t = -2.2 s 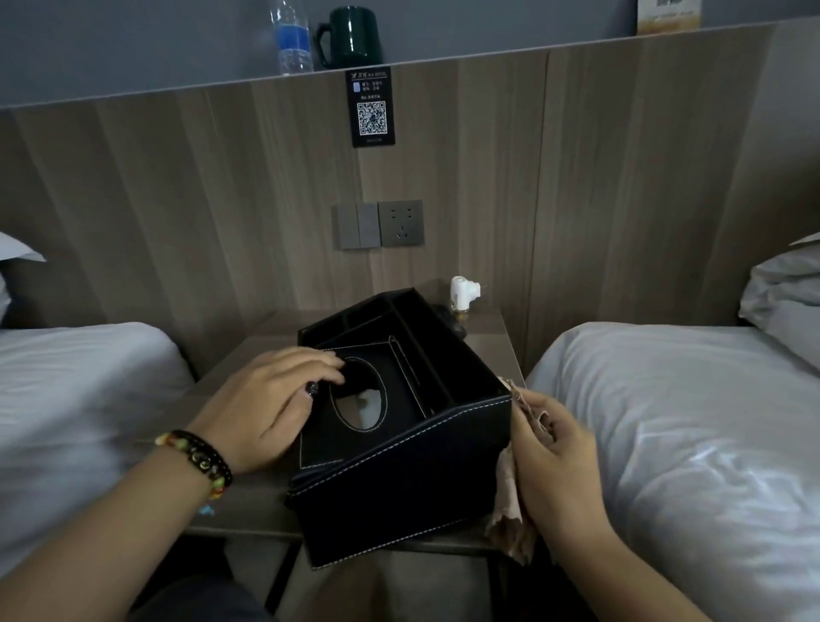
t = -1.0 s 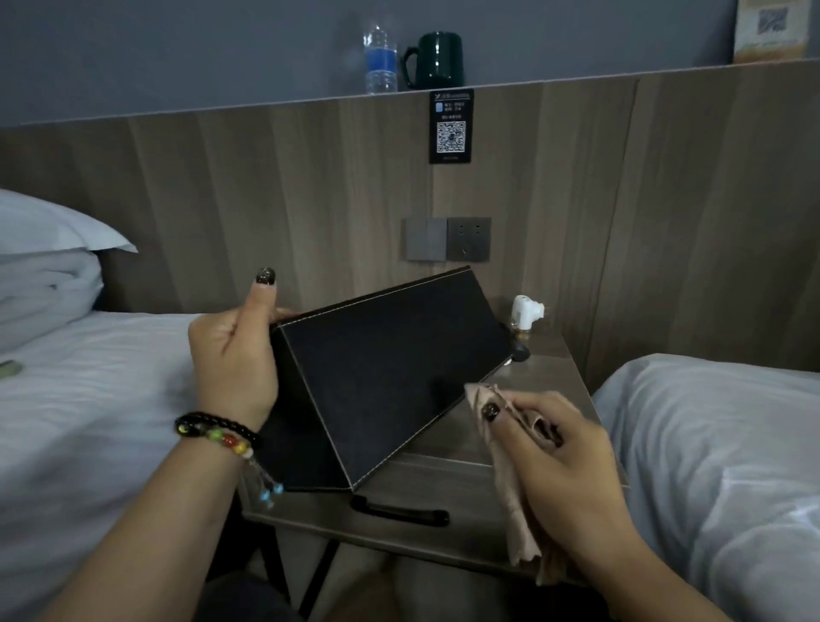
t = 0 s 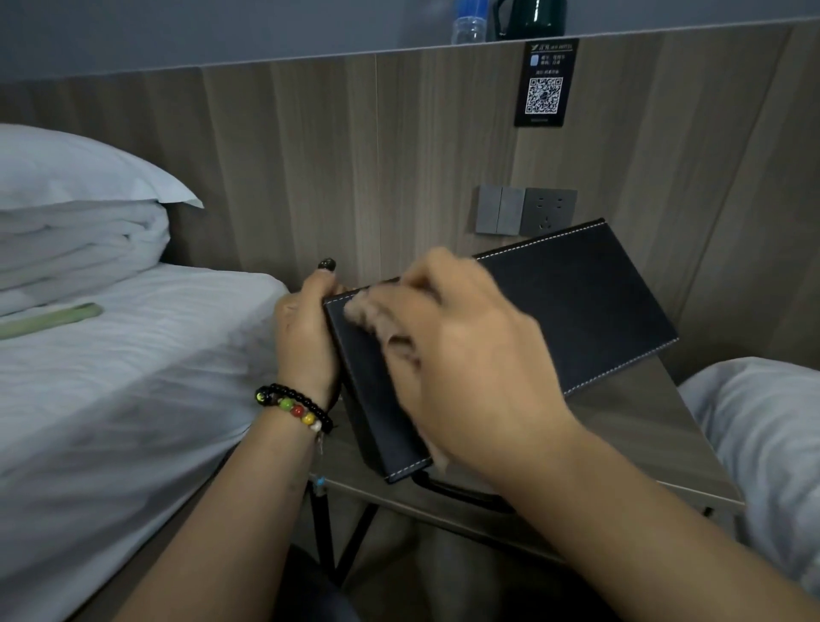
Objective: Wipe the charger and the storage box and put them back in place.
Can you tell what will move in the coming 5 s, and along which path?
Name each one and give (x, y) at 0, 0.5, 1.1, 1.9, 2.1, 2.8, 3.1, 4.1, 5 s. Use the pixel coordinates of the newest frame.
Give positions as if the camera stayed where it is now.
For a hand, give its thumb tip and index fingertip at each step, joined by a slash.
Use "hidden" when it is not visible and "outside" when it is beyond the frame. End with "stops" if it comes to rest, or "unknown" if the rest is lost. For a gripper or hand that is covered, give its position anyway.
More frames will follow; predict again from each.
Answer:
black leather storage box: (500, 340) (521, 361) (539, 360) (525, 355) (532, 352) (516, 361) (519, 359) (519, 380) (532, 369)
beige cleaning cloth: (400, 359) (437, 325) (420, 411) (547, 401) (508, 404) (687, 377) (635, 340) (662, 339) (550, 374)
left hand: (335, 261)/(333, 310) (384, 247)/(374, 299) (399, 254)/(400, 310) (399, 241)/(382, 303) (397, 245)/(393, 301) (397, 247)/(409, 307) (401, 247)/(427, 304) (403, 257)/(424, 322) (411, 249)/(418, 320)
right hand: (390, 333)/(374, 302) (423, 287)/(415, 262) (420, 389)/(404, 351) (539, 360)/(536, 324) (501, 374)/(499, 345) (699, 331)/(697, 314) (660, 285)/(656, 273) (696, 267)/(696, 259) (538, 347)/(538, 313)

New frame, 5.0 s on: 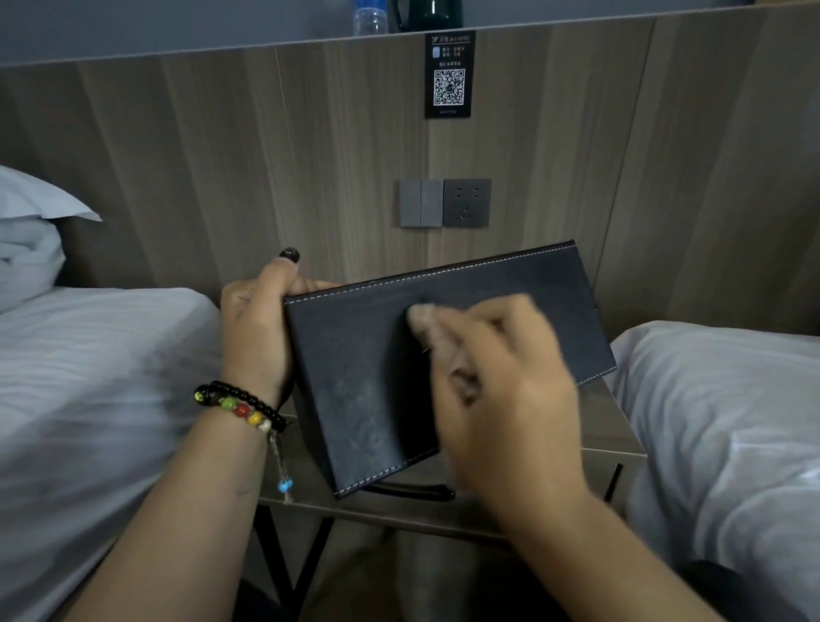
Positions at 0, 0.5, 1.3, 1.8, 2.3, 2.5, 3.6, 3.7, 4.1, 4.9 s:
black leather storage box: (436, 359) (439, 358) (436, 364) (439, 369) (472, 400) (469, 392) (390, 374) (401, 374) (454, 320) (464, 313)
beige cleaning cloth: (448, 362) (413, 409) (468, 366) (512, 386) (603, 410) (587, 432) (576, 443) (567, 443) (614, 383) (406, 411)
left hand: (302, 249)/(310, 323) (295, 253)/(312, 325) (299, 252)/(312, 329) (309, 260)/(300, 329) (330, 306)/(356, 376) (329, 333)/(339, 394) (485, 293)/(457, 346) (454, 276)/(433, 344) (347, 176)/(347, 264) (334, 196)/(321, 259)
right hand: (435, 337)/(432, 303) (399, 392)/(393, 359) (450, 336)/(449, 313) (507, 341)/(500, 311) (611, 359)/(619, 349) (588, 373)/(593, 369) (598, 379)/(596, 375) (587, 382)/(589, 374) (636, 306)/(662, 290) (416, 373)/(406, 353)

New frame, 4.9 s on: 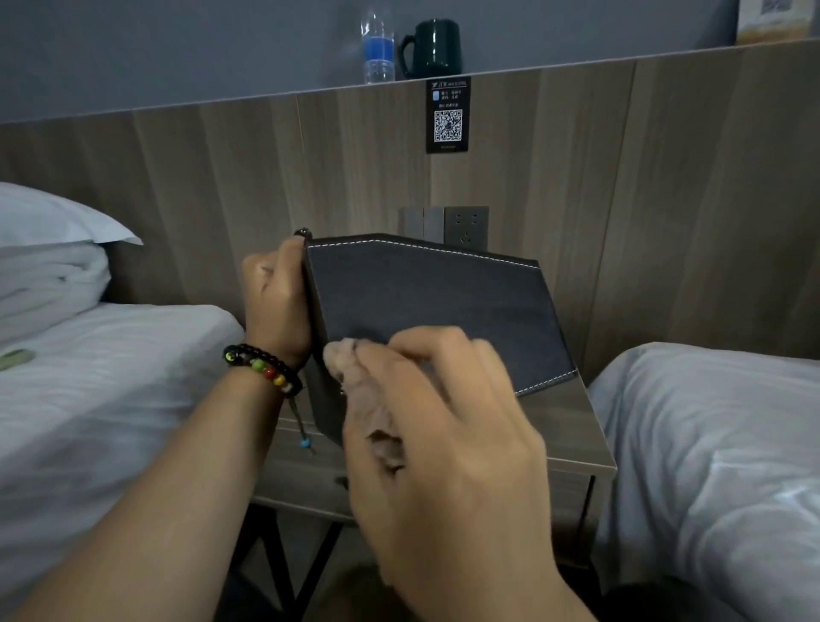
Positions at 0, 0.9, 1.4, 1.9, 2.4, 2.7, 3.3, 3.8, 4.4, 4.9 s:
black leather storage box: (423, 327) (436, 400) (451, 417) (454, 405) (435, 399) (423, 393) (391, 386) (336, 389) (356, 342) (360, 306)
beige cleaning cloth: (369, 408) (499, 389) (521, 427) (508, 477) (543, 463) (555, 392) (555, 423) stops
left hand: (315, 230)/(302, 281) (365, 286)/(364, 341) (402, 297)/(380, 374) (419, 336)/(412, 406) (361, 335)/(369, 383) (354, 325)/(367, 328) (397, 406)/(383, 422) (245, 363)/(277, 367) (299, 345)/(311, 326) (274, 351)/(234, 326)
right hand: (356, 369)/(350, 354) (503, 324)/(505, 306) (540, 373)/(535, 346) (533, 432)/(531, 412) (559, 406)/(563, 401) (562, 336)/(564, 329) (504, 379)/(510, 335) (370, 424)/(351, 354) (365, 360)/(359, 311) (353, 312)/(365, 283)

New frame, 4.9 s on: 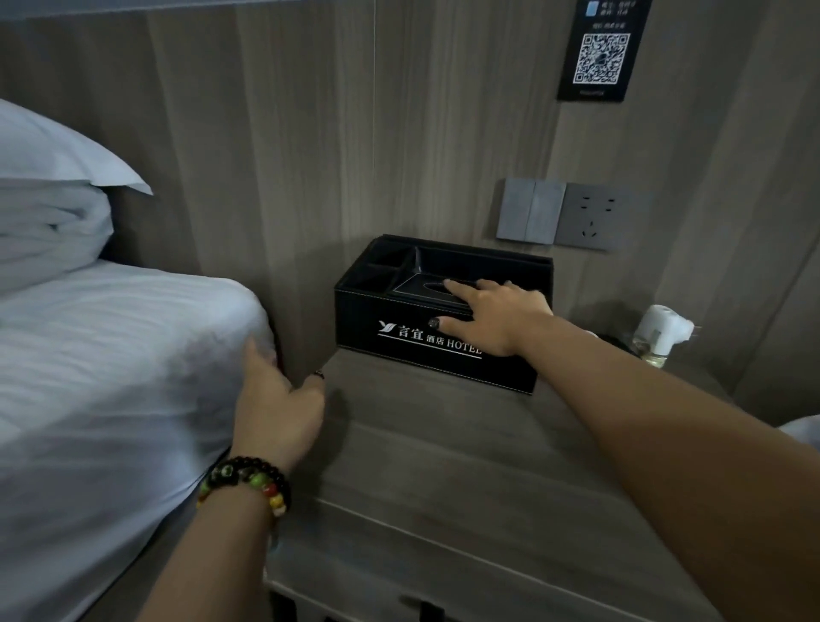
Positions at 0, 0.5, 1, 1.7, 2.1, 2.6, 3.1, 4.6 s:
white remote control: (616, 366) (616, 366) (616, 366) (612, 368) (620, 382) (635, 295) (472, 271) (394, 243)
left hand: (319, 374)/(262, 328) (347, 364)/(293, 317) (402, 366)/(363, 312) (512, 360)/(494, 313) (546, 352)/(536, 312) (603, 362)/(601, 331) (448, 334)/(450, 298) (414, 303)/(411, 281)
right hand: (434, 322)/(447, 279) (441, 310)/(453, 275) (494, 274)/(505, 232) (603, 367)/(622, 365) (609, 397)/(628, 391) (603, 326)/(620, 304) (490, 229)/(483, 174) (394, 238)/(403, 204)

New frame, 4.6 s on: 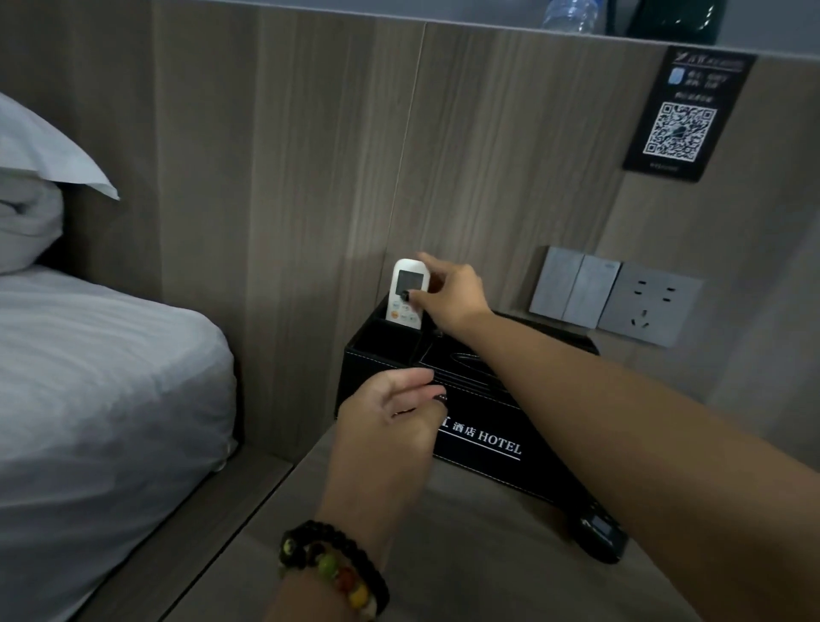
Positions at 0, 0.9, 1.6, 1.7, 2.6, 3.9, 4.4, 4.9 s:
white remote control: (406, 301) (420, 288) stops
black remote control: (596, 526) (615, 521) (573, 390) (516, 378) (407, 273) (413, 300) stops
slim black remote control: outside outside hidden hidden hidden (729, 515) (678, 444) (520, 504)
left hand: (441, 403)/(441, 372) (575, 506)/(583, 468) (520, 490)/(529, 428) (468, 473)/(474, 411) (346, 423)/(324, 376) (511, 475)/(511, 418) (520, 476)/(522, 438) (465, 423)/(469, 410)
right hand: (407, 296)/(421, 256) (596, 481)/(620, 485) (541, 337)/(584, 275) (489, 328)/(541, 264) (396, 278)/(419, 233) (696, 513)/(709, 497) (644, 462)/(630, 412) (497, 531)/(495, 438)

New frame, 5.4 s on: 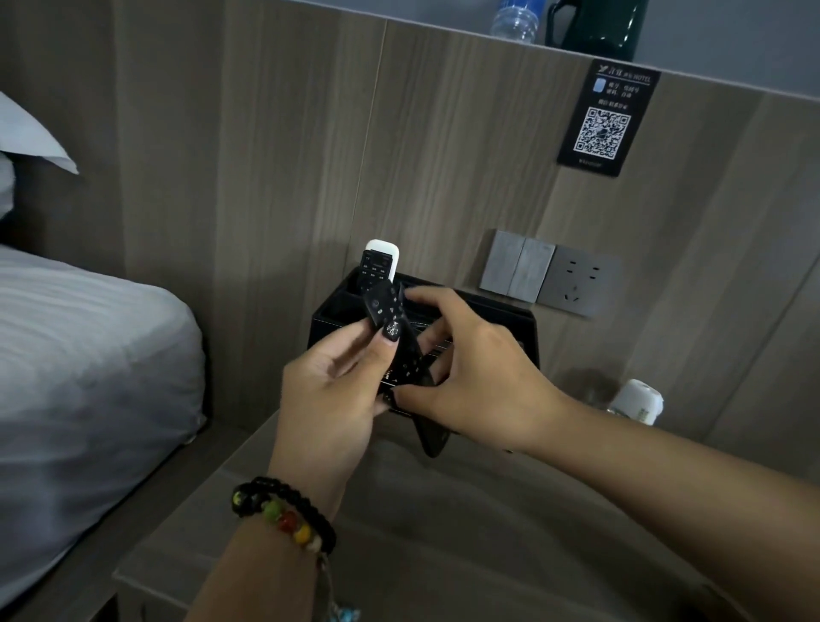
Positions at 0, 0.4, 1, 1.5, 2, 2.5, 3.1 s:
slim black remote control: (404, 365) (375, 240) (358, 272) (361, 300) stops
white plug-in device with clear bottle: (634, 405) (634, 405) (634, 405) (635, 406) (635, 406) (631, 416) (581, 396)
left hand: (390, 328)/(396, 307) (327, 327)/(342, 313) (321, 324)/(337, 315) (368, 349)/(358, 326) (424, 364)/(405, 322) (440, 400)/(436, 352) (450, 375)/(458, 351)
right hand: (391, 392)/(397, 290) (353, 251)/(402, 149) (337, 284)/(372, 248) (381, 255)/(393, 232) (626, 391)/(631, 361) (628, 412)/(633, 382) (575, 384)/(566, 349)

